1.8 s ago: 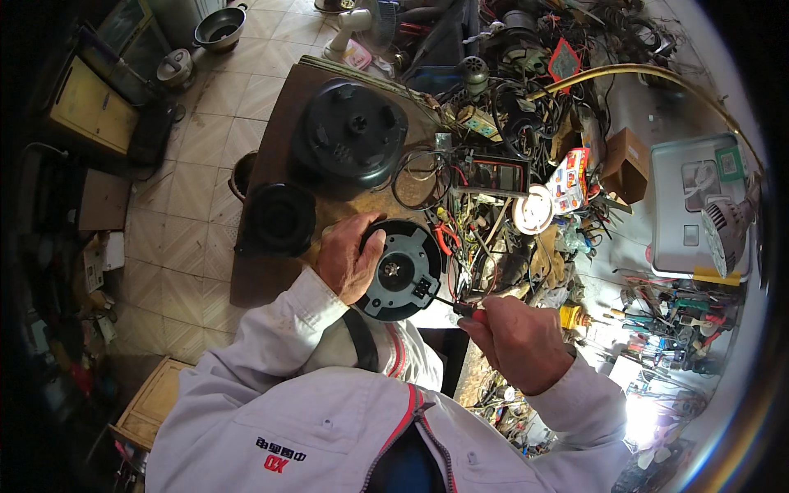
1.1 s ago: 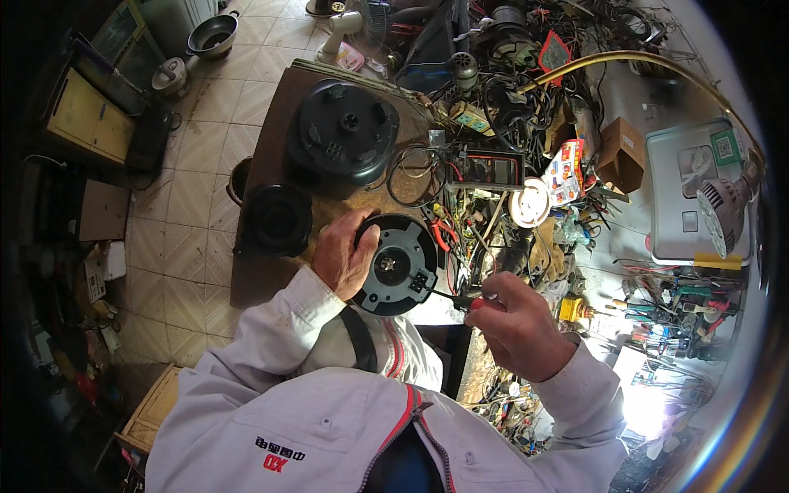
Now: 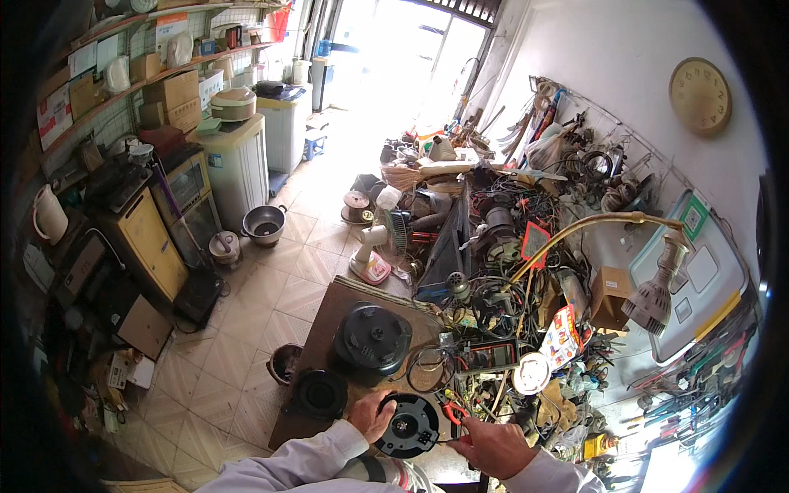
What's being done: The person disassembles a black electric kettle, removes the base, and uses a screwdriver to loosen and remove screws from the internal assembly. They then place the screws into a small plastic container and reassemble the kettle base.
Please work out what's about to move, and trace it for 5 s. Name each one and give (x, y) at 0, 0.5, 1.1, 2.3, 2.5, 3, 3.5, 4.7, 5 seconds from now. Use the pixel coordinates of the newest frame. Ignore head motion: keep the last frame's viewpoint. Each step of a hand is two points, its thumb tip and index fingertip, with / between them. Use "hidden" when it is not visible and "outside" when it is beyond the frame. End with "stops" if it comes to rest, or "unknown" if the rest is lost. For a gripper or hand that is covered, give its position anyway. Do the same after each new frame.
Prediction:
red and black screwdriver: (464, 441) (460, 441) (460, 444) (457, 445) (461, 441) (463, 441) (436, 449) (427, 450) (422, 447)
left hand: (396, 402)/(391, 391) (393, 400)/(392, 391) (392, 400)/(390, 392) (394, 401)/(392, 390) (393, 401)/(393, 391) (393, 402)/(391, 391) (392, 400)/(391, 391) (393, 399)/(397, 393) (366, 395)/(382, 395)
right hand: (458, 446)/(461, 440) (456, 449)/(475, 443) (467, 459)/(468, 443) (465, 454)/(465, 443) (470, 451)/(470, 440) (472, 452)/(472, 441) (442, 459)/(440, 446) (437, 460)/(443, 452) (429, 461)/(434, 455)

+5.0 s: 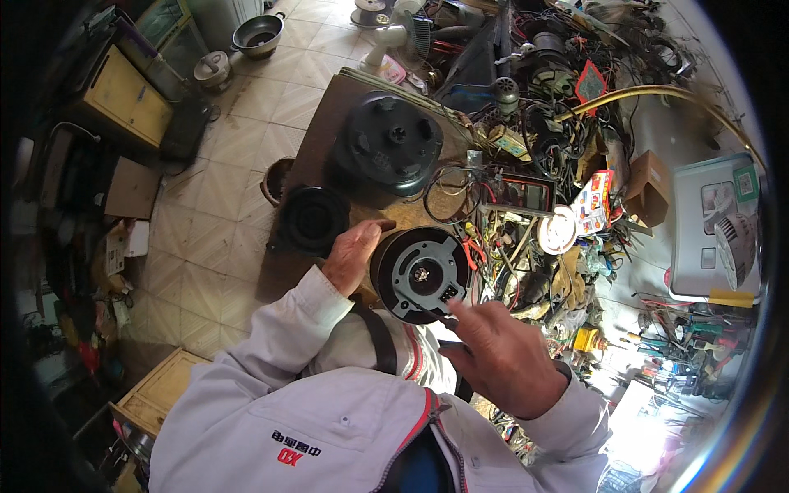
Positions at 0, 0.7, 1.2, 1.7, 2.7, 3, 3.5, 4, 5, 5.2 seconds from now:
red and black screwdriver: (450, 322) (455, 326) (460, 321) (453, 326) (455, 321) (456, 323) (462, 323) (470, 284) (459, 254) (454, 255)
left hand: (373, 226)/(393, 225) (343, 260)/(353, 265) (340, 258)/(353, 255) (404, 248)/(400, 221) (402, 237)/(408, 222) (403, 238)/(408, 223) (402, 238)/(407, 223) (400, 240)/(405, 223) stops
right hand: (457, 345)/(465, 338) (458, 349)/(465, 343) (463, 342)/(471, 329) (459, 346)/(462, 330) (468, 344)/(465, 327) (465, 344)/(463, 322) (478, 341)/(475, 328) (486, 307)/(488, 286) (464, 273)/(483, 267) (465, 279)/(468, 268)

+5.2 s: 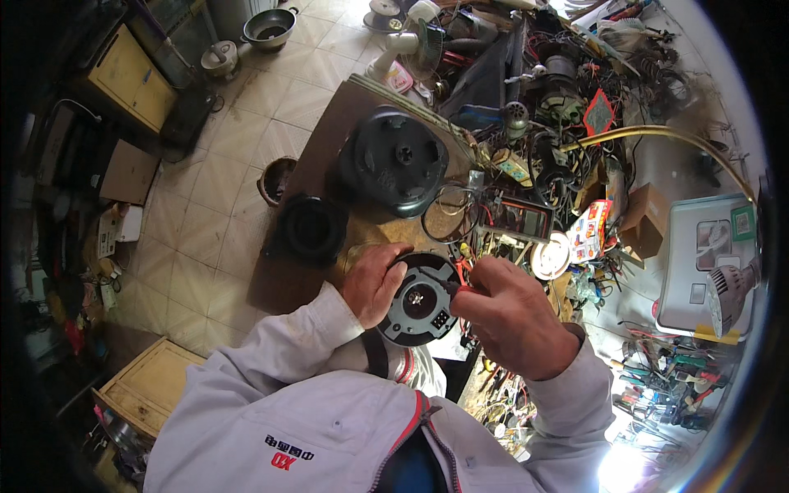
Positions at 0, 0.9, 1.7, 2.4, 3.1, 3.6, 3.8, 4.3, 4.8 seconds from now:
black and glass kettle jug: (414, 297) (413, 295) (413, 299) (415, 300) (428, 283) (430, 282) (425, 282) (412, 296) (412, 297)
red and black screwdriver: (454, 287) (465, 282) (456, 279) (460, 294) (459, 279) (438, 294) (453, 282) (450, 281) (458, 287)
left hand: (402, 267)/(408, 246) (410, 268)/(411, 248) (430, 287)/(440, 257) (432, 290)/(439, 279) (418, 295)/(429, 277) (416, 300)/(427, 278) (414, 296)/(427, 277) (428, 288)/(435, 275) (429, 287)/(438, 274)
right hand: (461, 311)/(466, 301) (472, 300)/(498, 298) (479, 292)/(479, 283) (450, 301)/(489, 280) (447, 307)/(459, 277) (438, 304)/(454, 286) (440, 304)/(452, 290) (448, 300)/(463, 288) (463, 301)/(470, 286)

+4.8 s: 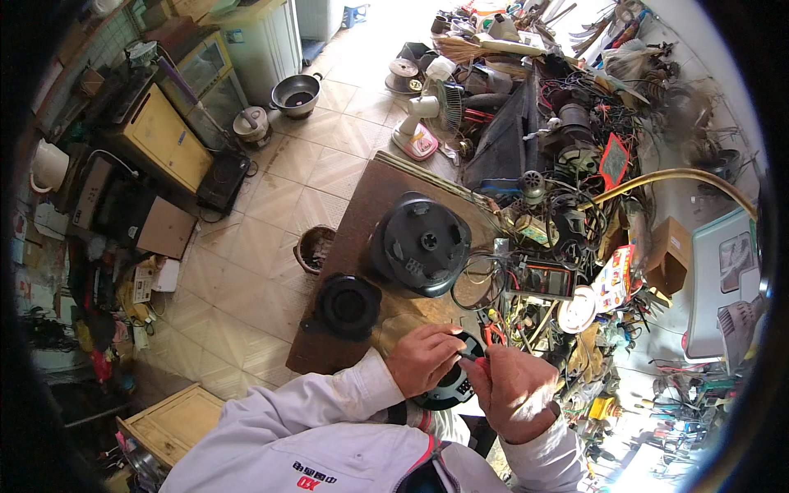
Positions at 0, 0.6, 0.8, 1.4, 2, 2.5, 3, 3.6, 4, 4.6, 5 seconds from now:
red and black screwdriver: (475, 360) (472, 361) (475, 359) (478, 360) (473, 358) (479, 356) (482, 344) (478, 368) (456, 389) (476, 380) (444, 397)
left hand: (454, 356)/(461, 345) (456, 353)/(461, 346) (455, 357)/(461, 344) (457, 355)/(461, 345) (442, 369)/(437, 315) (425, 352)/(436, 322) (449, 332)/(458, 321) (454, 335)/(461, 323) stops
right hand: (480, 371)/(485, 359) (476, 369)/(484, 356) (476, 373)/(486, 361) (477, 368)/(489, 359) (475, 367)/(486, 357) (483, 373)/(485, 355) (486, 366)/(490, 345) (489, 373)/(497, 360) (464, 396)/(473, 386) (479, 375)/(496, 374) (446, 409)/(460, 408)

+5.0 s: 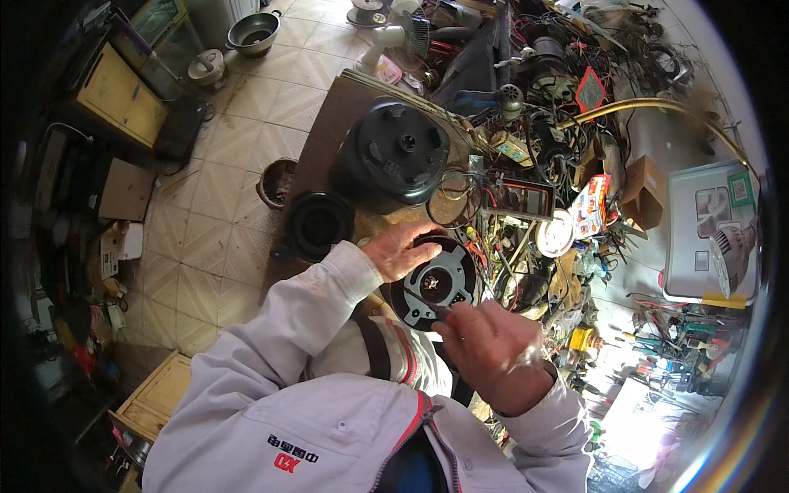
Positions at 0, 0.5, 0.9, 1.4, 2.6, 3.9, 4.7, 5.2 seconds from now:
red and black screwdriver: (443, 312) (449, 311) (449, 318) (435, 308) hidden hidden (427, 278) hidden
left hand: (441, 251)/(449, 240) (440, 250)/(448, 238) (448, 254)/(452, 241) (443, 247)/(449, 238) (413, 297)/(417, 284) (395, 289)/(407, 280) (390, 293)/(402, 276) (392, 298)/(404, 279)
right hand: (446, 326)/(463, 323) (457, 327)/(479, 327) (466, 336)/(483, 331) (439, 326)/(445, 311) (429, 303)/(440, 277) (430, 317)/(413, 298) (453, 317)/(444, 294) (447, 313)/(442, 295)

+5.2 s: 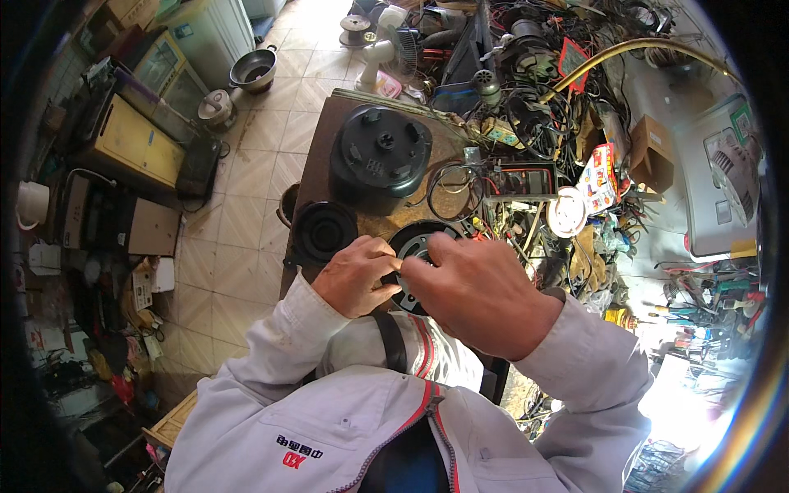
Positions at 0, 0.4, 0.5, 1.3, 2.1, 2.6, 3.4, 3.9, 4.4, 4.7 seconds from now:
red and black screwdriver: hidden hidden hidden (427, 276) (462, 282) (521, 292) (504, 289) (489, 290) (467, 274) (462, 270)
left hand: (392, 288)/(399, 267) (394, 289)/(400, 268) (395, 290)/(401, 268) (393, 288)/(399, 271) (400, 283)/(403, 274) (390, 272)/(391, 265) (436, 257)/(432, 252) (423, 255)/(420, 252) (415, 259)/(409, 256) (415, 258)/(409, 258)
right hand: (429, 288)/(419, 269) (435, 298)/(427, 276) (421, 295)/(417, 277) (447, 293)/(435, 267) (490, 295)/(483, 286) (529, 303)/(536, 294) (510, 293)/(512, 290) (487, 291)/(487, 288) (453, 294)/(462, 288) (449, 290)/(457, 281)

